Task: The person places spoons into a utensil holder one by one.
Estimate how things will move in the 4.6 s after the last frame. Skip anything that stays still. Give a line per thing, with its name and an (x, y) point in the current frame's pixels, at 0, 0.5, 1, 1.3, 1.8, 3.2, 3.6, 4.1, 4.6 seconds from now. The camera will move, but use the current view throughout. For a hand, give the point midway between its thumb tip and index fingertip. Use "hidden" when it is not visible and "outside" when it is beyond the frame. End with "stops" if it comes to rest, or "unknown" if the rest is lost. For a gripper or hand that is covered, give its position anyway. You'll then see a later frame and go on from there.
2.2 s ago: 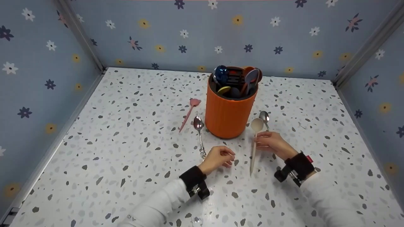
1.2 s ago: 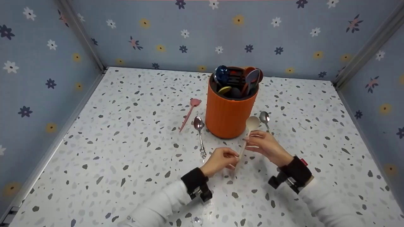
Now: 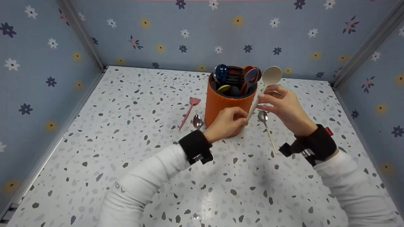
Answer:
beige plastic spoon: (259, 96) (265, 77) (266, 61) (265, 60) (258, 69) (252, 86) stops
left hand: (243, 116) (246, 98) (247, 80) (247, 77) (245, 79) (232, 126) (228, 132) (227, 138) (228, 142)
right hand: (257, 92) (262, 73) (265, 54) (263, 53) (254, 65) (266, 107) (266, 114) (266, 123) (263, 127)

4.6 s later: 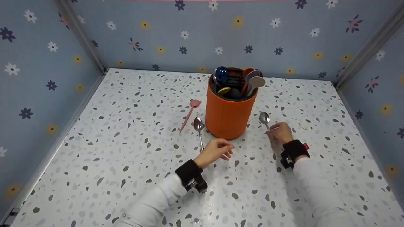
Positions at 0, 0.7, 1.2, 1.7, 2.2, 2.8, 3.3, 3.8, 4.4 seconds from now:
metal spoon with cream handle: (270, 133) (268, 138) (264, 140) (259, 142) (254, 144) (246, 146) (243, 144) (245, 141) (251, 128)
left hand: (228, 145) (228, 150) (227, 152) (229, 154) (230, 155) (230, 157) (233, 158) (234, 155) (239, 144)
right hand: (265, 128) (262, 132) (258, 135) (253, 138) (249, 140) (241, 141) (238, 141) (239, 138) (246, 125)

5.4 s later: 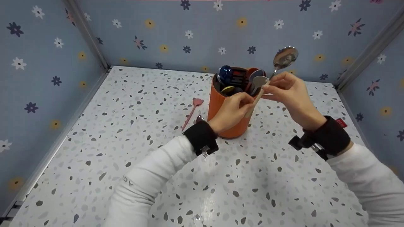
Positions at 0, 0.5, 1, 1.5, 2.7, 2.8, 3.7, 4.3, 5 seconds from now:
metal spoon with cream handle: (266, 83) (272, 56) (263, 63) (259, 75) (257, 85) stops
ornate silver spoon: (205, 153) (205, 153) (205, 153) (205, 153) (205, 153) (205, 153) (205, 153) (204, 134) (205, 138)
left hand: (249, 102) (252, 77) (250, 78) (245, 81) (206, 103) (205, 106) (197, 123) (196, 127) (196, 130)
right hand: (262, 83) (266, 56) (258, 61) (254, 71) (258, 103) (256, 106) (238, 130) (228, 138) (221, 145)

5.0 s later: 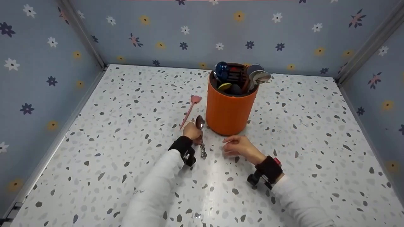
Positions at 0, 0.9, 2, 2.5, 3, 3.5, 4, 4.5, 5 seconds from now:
ornate silver spoon: (201, 136) (209, 139) (218, 134) (221, 126) (229, 114) (236, 100) (245, 80) (247, 70) (246, 70)
left hand: (195, 128) (205, 133) (214, 126) (218, 118) (226, 108) (233, 94) (241, 74) (244, 65) (243, 64)
right hand: (220, 142) (215, 147) (216, 148) (218, 141) (225, 131) (231, 118) (240, 95) (242, 83) (242, 77)

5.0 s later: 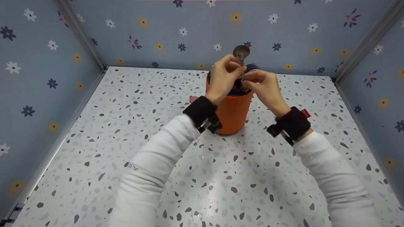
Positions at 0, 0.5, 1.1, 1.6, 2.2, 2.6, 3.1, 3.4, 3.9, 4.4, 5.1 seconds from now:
ornate silver spoon: (242, 70) (242, 71) (249, 82) stops
pink plastic spoon: (192, 100) (192, 100) (192, 100) (192, 100) (192, 100) (192, 100) (192, 100) (189, 104) (191, 100) (190, 103) (185, 110)
left hand: (239, 64) (239, 65) (221, 69) (201, 83) (192, 97) (187, 105) (182, 108) (185, 105) (184, 108) (185, 111) (180, 113)
right hand: (239, 76) (238, 78) (246, 85) (245, 99) (235, 117) (230, 126) (228, 135) (223, 136) stops

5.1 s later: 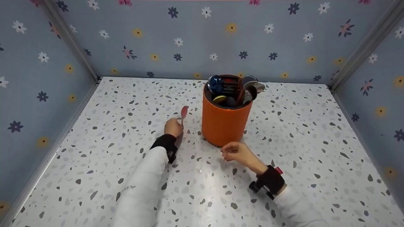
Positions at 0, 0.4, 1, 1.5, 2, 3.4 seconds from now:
pink plastic spoon: (182, 124) (188, 130) (194, 134) (200, 141) (204, 142) (218, 82)
left hand: (177, 123) (186, 127) (192, 132) (199, 137) (205, 137) (218, 82)
right hand: (218, 150) (217, 151) (213, 152) (208, 155) (209, 154) (220, 101)

